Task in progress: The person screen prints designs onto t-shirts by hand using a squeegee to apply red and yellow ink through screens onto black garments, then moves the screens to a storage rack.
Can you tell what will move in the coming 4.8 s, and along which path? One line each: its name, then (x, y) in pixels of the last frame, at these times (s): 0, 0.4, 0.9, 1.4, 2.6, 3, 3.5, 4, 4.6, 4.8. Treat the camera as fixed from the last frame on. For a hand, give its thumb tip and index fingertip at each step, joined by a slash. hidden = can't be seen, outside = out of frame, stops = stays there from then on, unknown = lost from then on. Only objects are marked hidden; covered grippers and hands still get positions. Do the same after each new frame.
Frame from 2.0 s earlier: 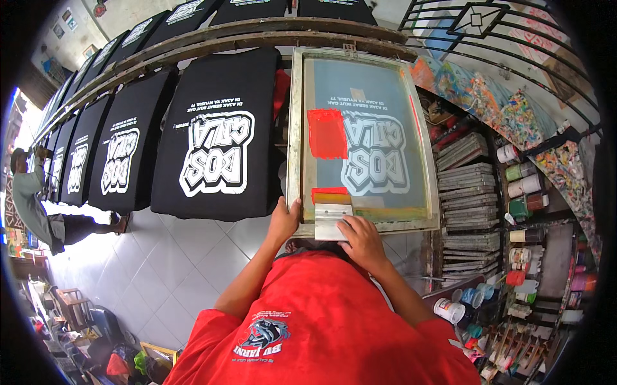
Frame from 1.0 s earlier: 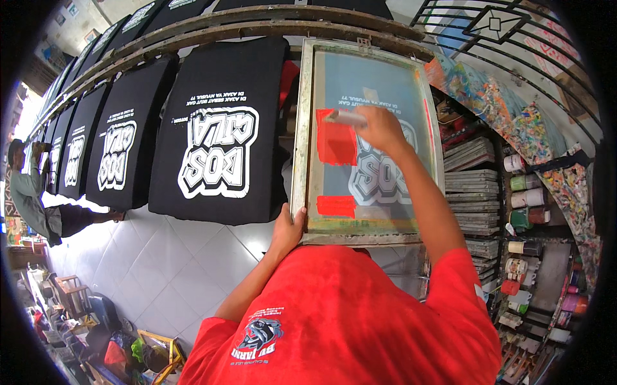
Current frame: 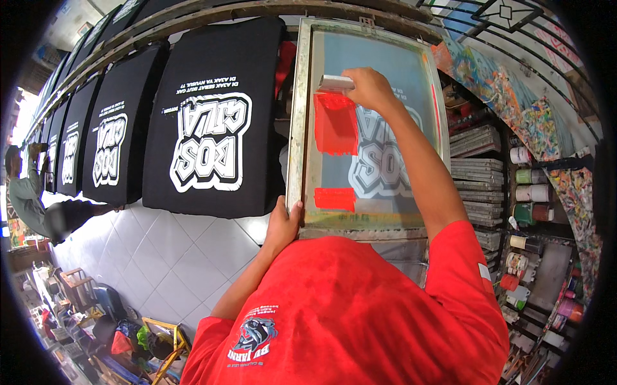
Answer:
screen frame with red ink: (369, 127) (371, 130) (371, 128) (371, 128) (369, 127) (368, 127) (369, 128) (369, 130) (372, 137) (373, 140)
small metal squeegee with red ink: (336, 84) (334, 86) (337, 158) (334, 122) (338, 168) (334, 108) (345, 82) (345, 126) (335, 221) (335, 222)
right hand: (349, 91)/(346, 83) (346, 92)/(343, 84) (352, 166)/(345, 153) (352, 131)/(346, 119) (350, 174)/(345, 166) (348, 115)/(343, 106) (357, 92)/(357, 80) (360, 135)/(357, 125) (339, 234)/(341, 220) (330, 243)/(339, 220)

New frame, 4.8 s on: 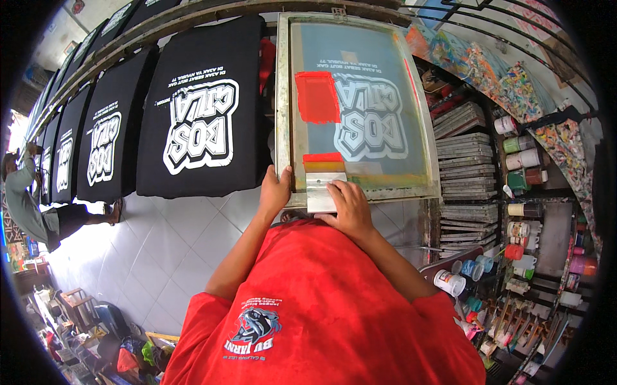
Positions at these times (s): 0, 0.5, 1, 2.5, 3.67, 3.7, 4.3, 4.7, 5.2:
screen frame with red ink: (354, 109) (355, 106) (301, 99) (189, 121) (195, 119) (195, 119) (183, 120) (184, 116) (184, 114)
small metal squeegee with red ink: (326, 188) (219, 201) (219, 201) (219, 201) (219, 201) (219, 201) (164, 188) (163, 106) (174, 114)
left hand: (287, 167)/(281, 172) (285, 165)/(281, 172) (191, 186)/(194, 183) (134, 186)/(139, 187) (141, 183)/(146, 183) (141, 183)/(145, 182) (145, 180)/(149, 184) stops
right hand: (324, 210)/(330, 184) (440, 163)/(433, 171) (405, 174)/(397, 179) (286, 176)/(288, 182) (189, 214)/(194, 188) (174, 226)/(176, 197) (156, 195)/(150, 185) (152, 114)/(152, 106) (168, 117)/(164, 111)

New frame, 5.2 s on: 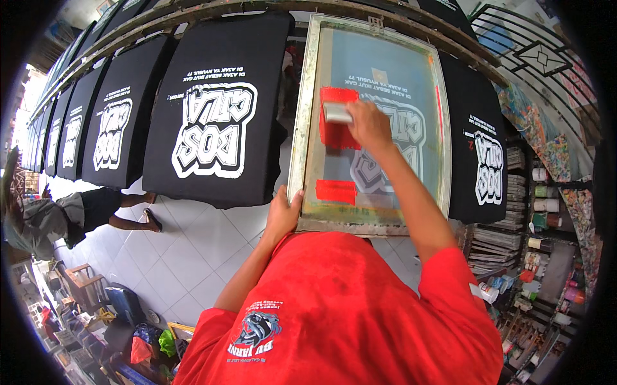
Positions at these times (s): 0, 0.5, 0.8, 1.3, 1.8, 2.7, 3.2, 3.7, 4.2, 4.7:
screen frame with red ink: (373, 124) (375, 123) (372, 121) (375, 123) (375, 128) (377, 131) (327, 123) (209, 111) (211, 103) (214, 103)
small metal squeegee with red ink: (338, 113) (338, 98) (339, 150) (338, 86) (337, 192) (157, 183) stops
left hand: (301, 191)/(290, 191) (300, 193)/(291, 197) (300, 191)/(290, 192) (300, 191)/(292, 192) (300, 188)/(291, 191) (296, 185)/(291, 186) (228, 196)/(230, 193) (141, 171)/(146, 170) (143, 153)/(148, 153) (138, 152)/(141, 152)
right hand: (352, 121)/(350, 112) (353, 100)/(352, 95) (356, 156)/(354, 151) (352, 92)/(351, 86) (354, 205)/(351, 193) (445, 207)/(439, 212) (431, 218)/(423, 217) (307, 199)/(306, 200) (285, 174)/(287, 181) (279, 188)/(298, 184)

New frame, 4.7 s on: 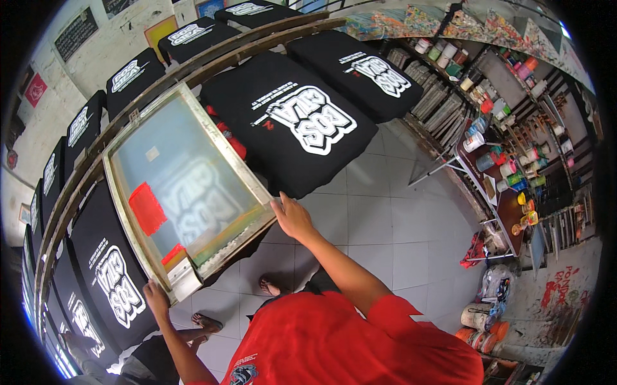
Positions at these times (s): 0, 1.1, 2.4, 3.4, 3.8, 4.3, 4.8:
screen frame with red ink: (183, 188) (225, 187) stops
screen frame with yellow ink: hidden hidden (561, 241) (561, 243) (557, 242) (556, 246) (555, 255)
left hand: (149, 280)/(151, 282) (352, 236)/(340, 236) (482, 253)/(476, 252) (548, 219)/(545, 221) (550, 222)/(544, 222) (547, 229)/(541, 230) (544, 242)/(539, 244)
right hand: (274, 202)/(283, 193) (397, 320)/(398, 322) (481, 318)/(479, 321) (554, 270)/(550, 272) (553, 261)/(549, 263) (549, 272)/(545, 273) (544, 291)/(540, 293)

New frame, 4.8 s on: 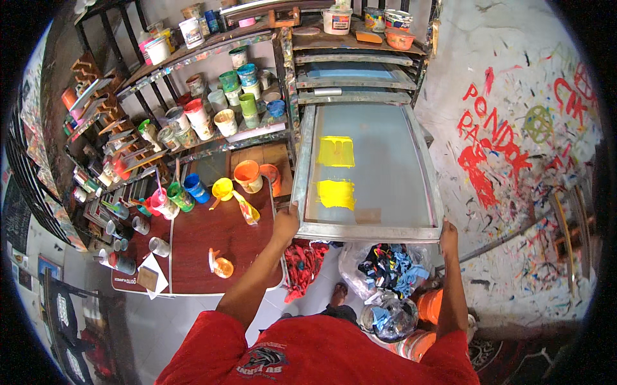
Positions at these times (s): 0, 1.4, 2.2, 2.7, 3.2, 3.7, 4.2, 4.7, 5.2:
screen frame with yellow ink: (366, 170) (117, 313) (81, 363) hidden (86, 339) (83, 303) (83, 300) (78, 298) (75, 294)
left hand: (295, 202)/(295, 215) (137, 379)/(142, 377) outside outside outside (135, 354)/(144, 353) (135, 349)/(143, 349) (133, 354)/(141, 355) (129, 355)/(137, 355)
right hand: (445, 218)/(441, 230) (291, 370)/(293, 357) (184, 281)/(197, 278) (150, 261)/(166, 258) (145, 242)/(161, 244) (130, 226)/(136, 222) (133, 222)/(138, 217) (132, 217)/(139, 214) (129, 212)/(139, 208)

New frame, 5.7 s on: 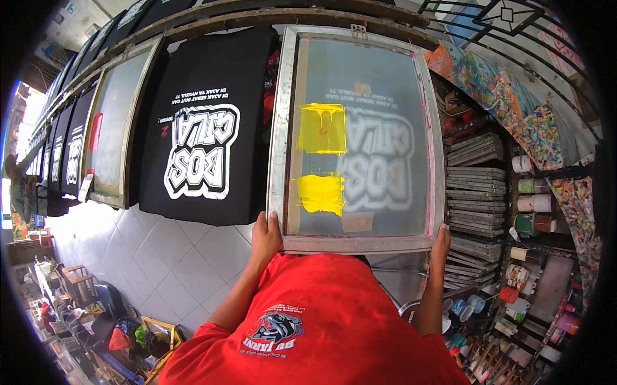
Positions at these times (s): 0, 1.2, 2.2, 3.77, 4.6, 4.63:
screen frame with yellow ink: (359, 139) (365, 140) (347, 188) hidden hidden hidden
left hand: (272, 213)/(272, 220) (279, 209)/(279, 214) (261, 318)/(254, 311) outside outside outside
right hand: (444, 226)/(438, 226) (449, 220)/(447, 218) outside unknown

